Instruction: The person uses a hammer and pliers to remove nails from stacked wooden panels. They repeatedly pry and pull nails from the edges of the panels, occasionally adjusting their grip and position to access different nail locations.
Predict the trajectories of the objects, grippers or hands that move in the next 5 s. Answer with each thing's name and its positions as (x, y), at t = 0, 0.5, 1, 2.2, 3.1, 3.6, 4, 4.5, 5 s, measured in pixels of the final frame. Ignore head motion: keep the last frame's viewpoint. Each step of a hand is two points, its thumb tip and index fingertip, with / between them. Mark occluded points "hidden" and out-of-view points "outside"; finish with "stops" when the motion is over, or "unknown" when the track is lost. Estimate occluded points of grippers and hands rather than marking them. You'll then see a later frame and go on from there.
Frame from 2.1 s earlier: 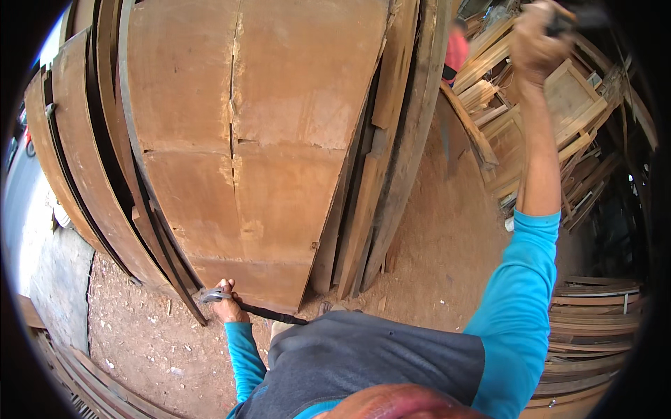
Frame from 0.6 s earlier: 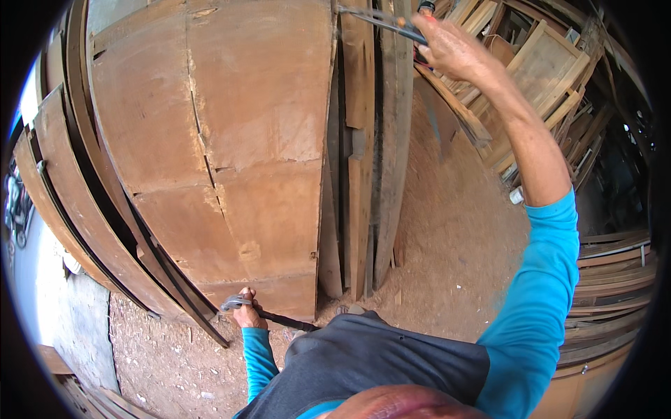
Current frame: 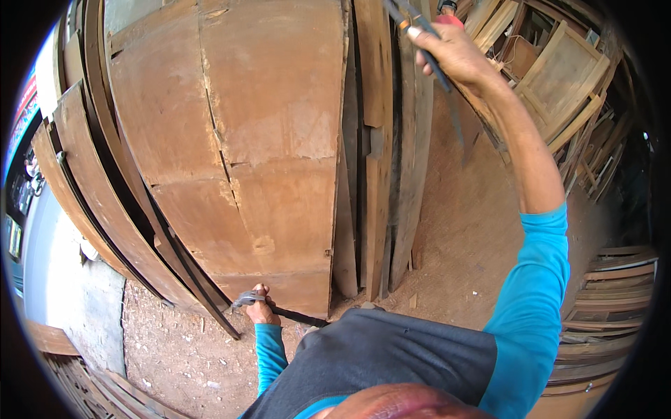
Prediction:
claw hammer with black handle: (279, 311) (283, 320) (303, 321) (287, 311) (264, 294) (316, 300) (325, 305) (311, 318) (289, 319)
steel pincers with black and orange grips: (415, 29) (392, 46) (395, 37) (396, 40) (296, 268) (343, 275) (344, 282) (388, 119) (400, 83)
left hand: (260, 286)/(259, 286) (258, 300)/(257, 300) (273, 306)/(272, 306) (262, 293)/(260, 292) (243, 269)/(240, 268) (294, 276)/(292, 273) (297, 282)/(296, 280) (273, 301)/(272, 301) (254, 302)/(253, 303)
right hand: (412, 31)/(415, 46) (413, 59)/(398, 51) (418, 45)/(400, 37) (401, 53)/(419, 69) (308, 274)/(310, 268) (356, 280)/(359, 276) (359, 286)/(356, 280) (402, 152)/(386, 142) (404, 103)/(410, 72)

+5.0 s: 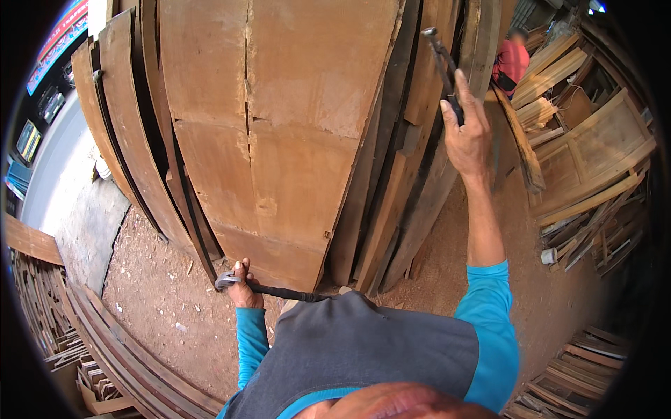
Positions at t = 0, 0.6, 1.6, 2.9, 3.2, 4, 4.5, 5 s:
claw hammer with black handle: (268, 290) (275, 291) (292, 301) (286, 308) (286, 293) (293, 291) (292, 293) (285, 310)
steel pincers with black and orange grips: (448, 80) (513, 69) (428, 69) (392, 81) (398, 85) (430, 99) (421, 124) (407, 171)
left hand: (238, 263)/(238, 263) (245, 263)/(243, 263) (261, 278)/(259, 276) (253, 284)/(252, 278) (255, 262)/(257, 265) (266, 259)/(268, 262) (258, 263)/(261, 266) (242, 287)/(247, 289)
right hand: (447, 103)/(462, 71) (473, 89)/(496, 68) (450, 83)/(441, 62) (386, 92)/(380, 95) (392, 91)/(382, 91) (434, 112)/(420, 96) (423, 139)/(411, 102) (406, 180)/(404, 176)

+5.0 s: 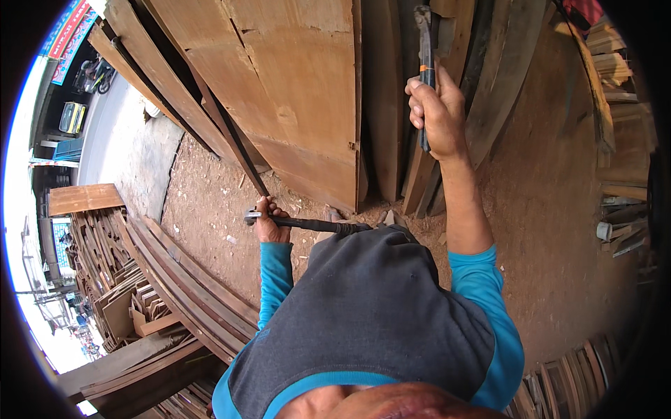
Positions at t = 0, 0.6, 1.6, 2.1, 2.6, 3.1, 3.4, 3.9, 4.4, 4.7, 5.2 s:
claw hammer with black handle: (304, 223) (303, 238) (306, 247) (313, 254) (310, 255) (307, 254) (305, 250) (298, 240) (301, 232) (296, 237) (286, 219)
steel pincers with black and orange grips: (426, 68) (428, 118) (384, 156) (384, 163) (387, 158) (386, 164) (383, 166) (371, 175) (389, 162) (380, 172) (360, 179)
left hand: (260, 198)/(267, 200) (263, 218)/(269, 220) (271, 228)/(274, 229) (276, 238)/(280, 238) (274, 241)/(278, 241) (272, 236)/(276, 237) (270, 232)/(275, 233) (268, 217)/(271, 218) (274, 204)/(279, 206) (268, 211)/(273, 213) (266, 188)/(270, 192)
right hand: (424, 78)/(423, 74) (418, 133)/(417, 118) (387, 168)/(381, 156) (397, 175)/(386, 158) (399, 169)/(393, 160) (392, 175)/(397, 172) (388, 179)/(391, 176) (369, 184)/(372, 183) (397, 173)/(399, 166) (382, 181)/(385, 185) (353, 182)/(356, 186)

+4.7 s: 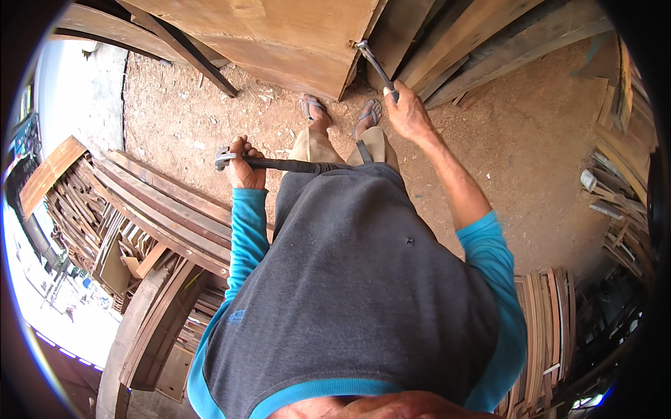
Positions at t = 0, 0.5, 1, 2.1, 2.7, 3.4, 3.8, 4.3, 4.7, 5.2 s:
claw hammer with black handle: (276, 163) (260, 143) (261, 142) (279, 166) (276, 162) (279, 161) (275, 141) (315, 153) (304, 169) (283, 213)
steel pincers with black and orange grips: (385, 80) (356, 86) (369, 81) (422, 42) (414, 64) (425, 41) (394, 74) (347, 134) (376, 157) (378, 99)
left hand: (236, 138)/(242, 138) (228, 109)/(235, 111) (232, 107)/(238, 108) (241, 152)/(246, 151) (237, 152)/(243, 150) (243, 148)/(249, 146) (256, 119)/(266, 117) (300, 123)/(309, 126) (276, 145)/(280, 146) (250, 204)/(253, 197)
right hand: (387, 93)/(390, 95) (347, 91)/(350, 95) (362, 86)/(362, 93) (423, 52)/(446, 54) (409, 67)/(418, 78) (424, 47)/(439, 53) (389, 85)/(411, 89) (359, 146)/(370, 138) (382, 170)/(371, 157) (382, 109)/(378, 90)

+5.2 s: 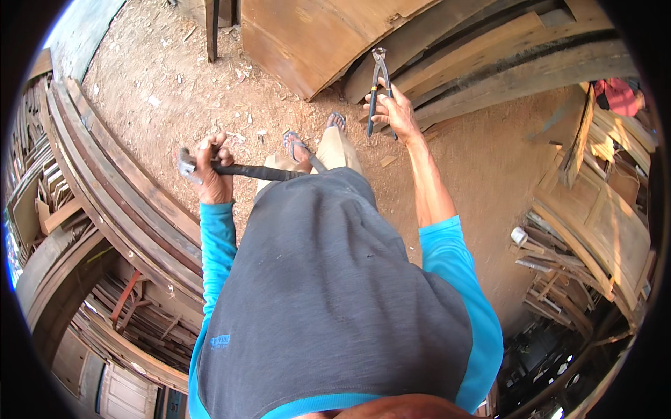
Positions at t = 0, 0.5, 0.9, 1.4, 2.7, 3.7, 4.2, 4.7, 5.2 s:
claw hammer with black handle: (239, 170) (236, 190) (241, 186) (268, 180) (232, 173) (231, 143) (242, 129) (257, 155) (263, 165)
steel pincers with black and orange grips: (381, 88) (389, 73) (389, 74) (412, 64) (423, 60) (270, 127) (321, 124) (369, 91) (374, 84)
left hand: (205, 142)/(210, 139) (195, 170)/(200, 170) (205, 166)/(208, 168) (228, 166)/(232, 168) (201, 151)/(205, 152) (228, 109)/(233, 113) (239, 94)/(242, 98) (229, 124)/(229, 129) (232, 140)/(232, 144)
right hand: (383, 97)/(382, 82) (391, 83)/(389, 67) (387, 77)/(384, 80) (409, 64)/(414, 74) (416, 63)/(425, 73) (274, 136)/(284, 134) (321, 133)/(318, 124) (374, 101)/(367, 89) (374, 90)/(373, 81)

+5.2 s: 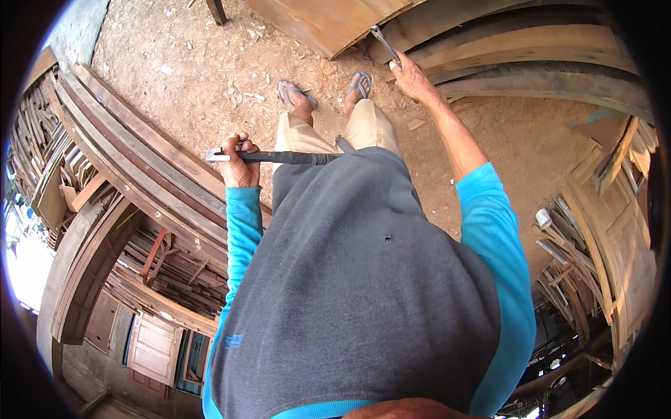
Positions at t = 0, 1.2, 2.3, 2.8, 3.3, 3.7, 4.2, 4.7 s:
claw hammer with black handle: (267, 156) (224, 143) (282, 163) (263, 179) (288, 165) (298, 160) (295, 166) (291, 173)
steel pincers with black and orange grips: (394, 57) (372, 98) (371, 86) (377, 61) (375, 61) (375, 60) (377, 61) (385, 58)
left hand: (233, 135)/(234, 136) (203, 118)/(209, 114) (261, 133)/(266, 133) (233, 159)/(238, 159) (261, 142)/(267, 144) (270, 139)/(275, 140) (269, 144)/(274, 145) (263, 155)/(268, 156)
right hand: (394, 64)/(394, 52) (365, 103)/(372, 114) (370, 95)/(369, 88) (374, 68)/(377, 58) (379, 68)/(377, 54) (379, 69)/(377, 55) (375, 66)/(378, 58) (380, 63)/(390, 72)

